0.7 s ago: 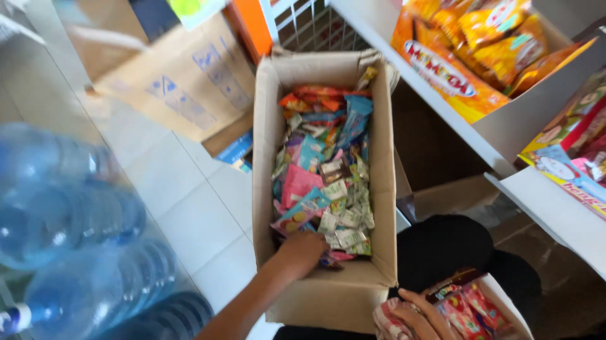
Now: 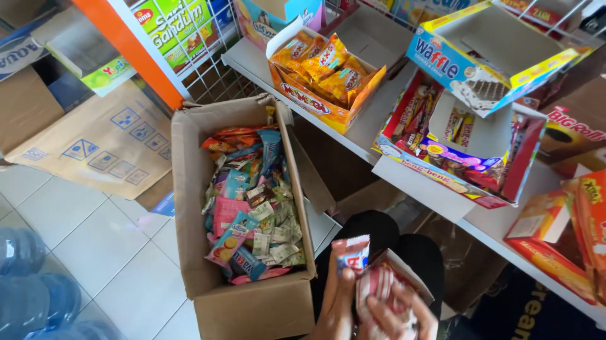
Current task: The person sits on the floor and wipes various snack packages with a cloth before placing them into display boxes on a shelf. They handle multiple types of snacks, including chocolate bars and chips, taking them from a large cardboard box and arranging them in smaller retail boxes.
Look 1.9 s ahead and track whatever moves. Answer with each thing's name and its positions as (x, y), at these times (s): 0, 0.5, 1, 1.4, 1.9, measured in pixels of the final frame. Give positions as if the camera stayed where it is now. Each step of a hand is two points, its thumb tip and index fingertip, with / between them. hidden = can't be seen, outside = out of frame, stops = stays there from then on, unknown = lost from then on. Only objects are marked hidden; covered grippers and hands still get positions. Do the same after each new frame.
blue and brown wrapped snack bar: (351, 263) (374, 265) (383, 281) (374, 273) (366, 256)
red and white checked cloth: (381, 295) (396, 308) (423, 306) (406, 308) (377, 290)
left hand: (348, 272)/(349, 247) (355, 258)/(373, 254) (382, 295)/(386, 264) (368, 276)/(370, 258) (367, 255)/(368, 240)
right hand: (370, 310)/(370, 302) (397, 311)/(397, 292) (398, 306)/(420, 283) (392, 313)/(406, 292) (374, 285)/(363, 274)

